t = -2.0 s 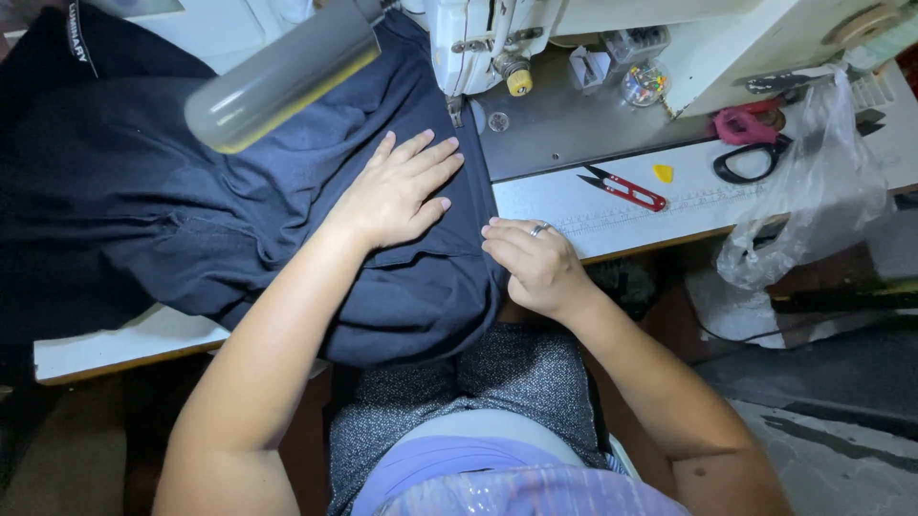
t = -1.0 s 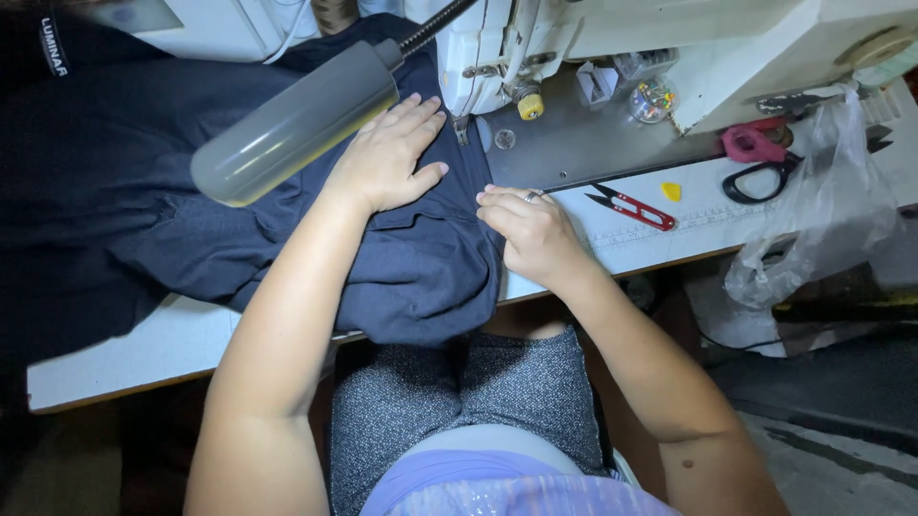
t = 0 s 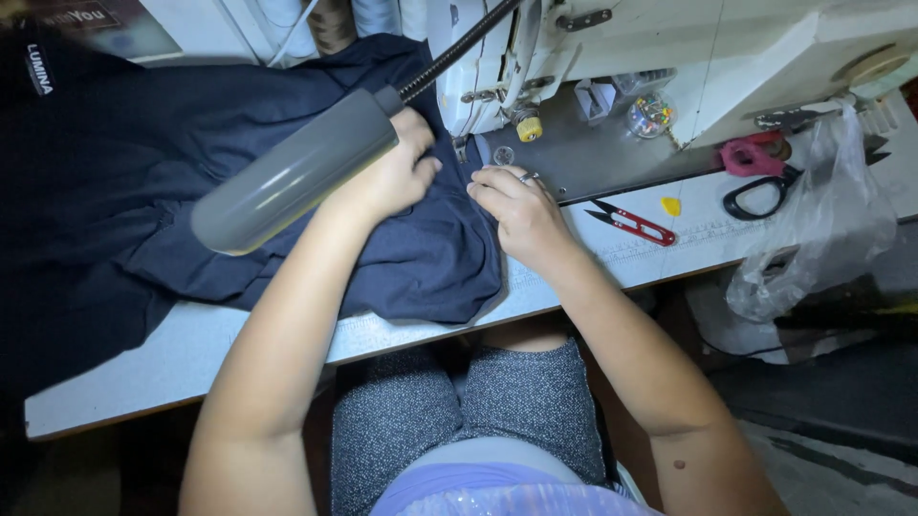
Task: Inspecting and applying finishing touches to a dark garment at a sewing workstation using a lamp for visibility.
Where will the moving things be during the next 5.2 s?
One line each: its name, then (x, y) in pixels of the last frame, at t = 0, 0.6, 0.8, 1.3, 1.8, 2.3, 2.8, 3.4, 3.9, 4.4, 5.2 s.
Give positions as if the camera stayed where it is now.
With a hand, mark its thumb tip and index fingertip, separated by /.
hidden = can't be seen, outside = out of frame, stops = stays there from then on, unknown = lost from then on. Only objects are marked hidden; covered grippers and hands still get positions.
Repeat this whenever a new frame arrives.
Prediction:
dark navy T-shirt: (201, 175) (213, 186) (218, 187) (216, 185) (211, 183) (203, 173) (201, 170) (228, 205) (199, 217) (217, 297) (250, 300)
left hand: (442, 161)/(434, 148) (439, 220)/(457, 212) (438, 221)/(458, 208) (435, 210)/(457, 192) (432, 197)/(450, 182) (431, 194)/(450, 175) (428, 193)/(448, 170) (167, 328)/(103, 239) outside outside (233, 239)/(168, 220)
right hand: (496, 193)/(471, 198) (491, 208)/(476, 213) (493, 210)/(478, 214) (489, 206)/(472, 204) (492, 203)/(470, 197) (491, 205)/(470, 194) (494, 200)/(470, 190) (499, 251)/(492, 224) (403, 297)/(413, 270) (470, 420)/(425, 417) outside/(423, 512)

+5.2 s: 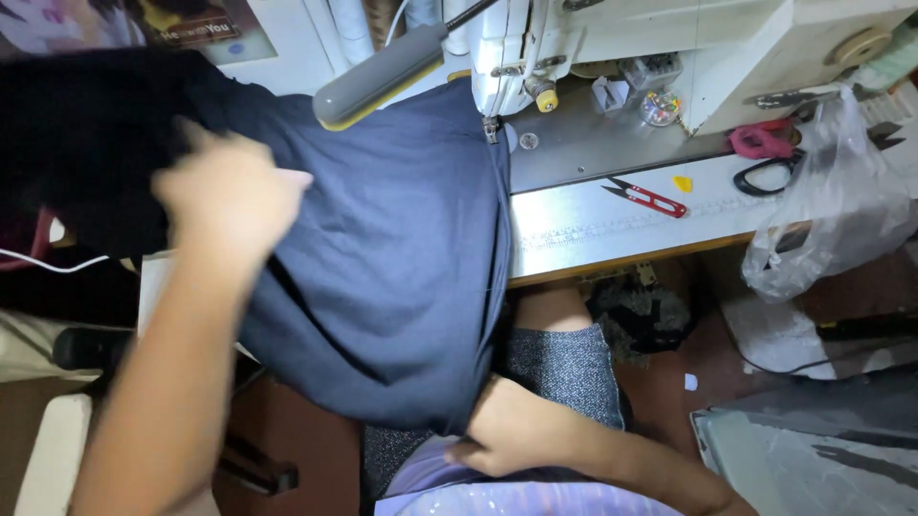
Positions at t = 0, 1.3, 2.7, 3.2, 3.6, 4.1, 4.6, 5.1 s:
dark navy T-shirt: (316, 222) (291, 215) (323, 250) (323, 281) (325, 271) (315, 287) (301, 290) (305, 279)
left hand: (306, 177)/(259, 162) (417, 339)/(420, 335) (490, 500)/(489, 478) (380, 387)/(391, 364) (243, 429)/(251, 377) (280, 451)/(258, 436) (260, 445)/(277, 417) (297, 443)/(310, 423)
right hand: (447, 454)/(446, 425) (515, 231)/(511, 227) (481, 340)/(461, 316) (507, 353)/(470, 344) (511, 372)/(485, 362) (512, 341)/(486, 352) (491, 329)/(478, 321) (459, 312)/(456, 288)

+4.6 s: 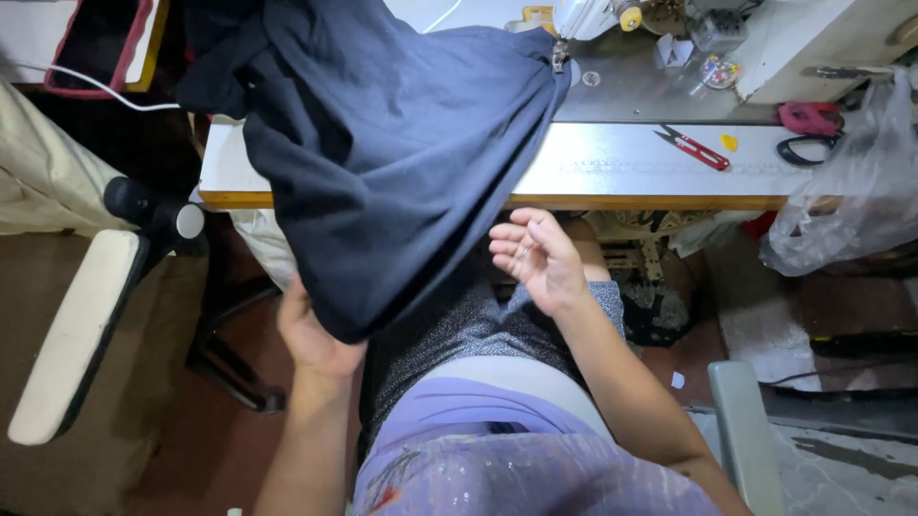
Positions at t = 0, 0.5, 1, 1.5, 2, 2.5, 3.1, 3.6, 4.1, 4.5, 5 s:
dark navy T-shirt: (370, 136) (369, 138) (362, 142) (372, 142) (384, 130) (403, 98) (385, 99) (394, 83) stops
left hand: (305, 273)/(325, 251) (332, 291)/(347, 276) (328, 287)/(341, 276) (364, 301)/(380, 303) (376, 340)/(368, 345) (575, 157)/(584, 114) (550, 134)/(557, 95) (557, 162)/(571, 139) (551, 125)/(569, 86) (560, 121)/(584, 90) (543, 230)/(569, 202)
right hand: (529, 221)/(516, 216) (502, 202)/(505, 175) (531, 219)/(530, 226) (498, 229)/(513, 184) (518, 217)/(503, 198) (608, 248)/(616, 218) (600, 208)/(565, 200) (574, 204)/(567, 198) (567, 210)/(577, 221) (547, 219)/(565, 235) (570, 209)/(560, 211)

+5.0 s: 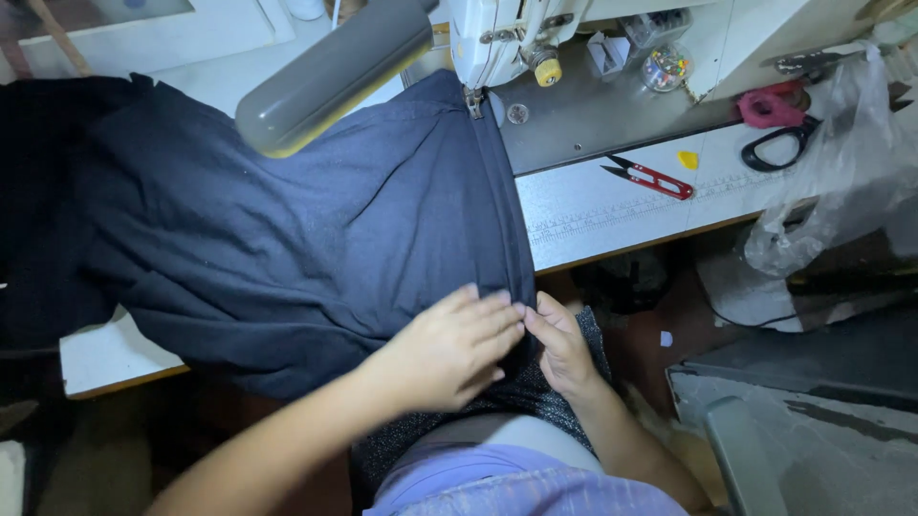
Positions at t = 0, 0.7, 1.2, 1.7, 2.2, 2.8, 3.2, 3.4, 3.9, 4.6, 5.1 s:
left hand: (499, 369)/(523, 329) (528, 326)/(516, 310) (489, 297)/(488, 272) (521, 314)/(510, 297) (537, 321)/(519, 290) (526, 318)/(532, 297) (522, 315)/(530, 298) (522, 315)/(530, 300) (527, 329)/(536, 318) (508, 198)/(503, 153) (489, 232)/(499, 187)
right hand: (526, 307)/(516, 308) (531, 339)/(536, 348) (533, 346)/(540, 353) (526, 350)/(536, 354) (520, 349)/(531, 353) (534, 340)/(539, 342) (492, 239)/(492, 182) (491, 185)/(479, 140) (553, 286)/(523, 266) (552, 283)/(517, 273) (538, 278)/(525, 273)

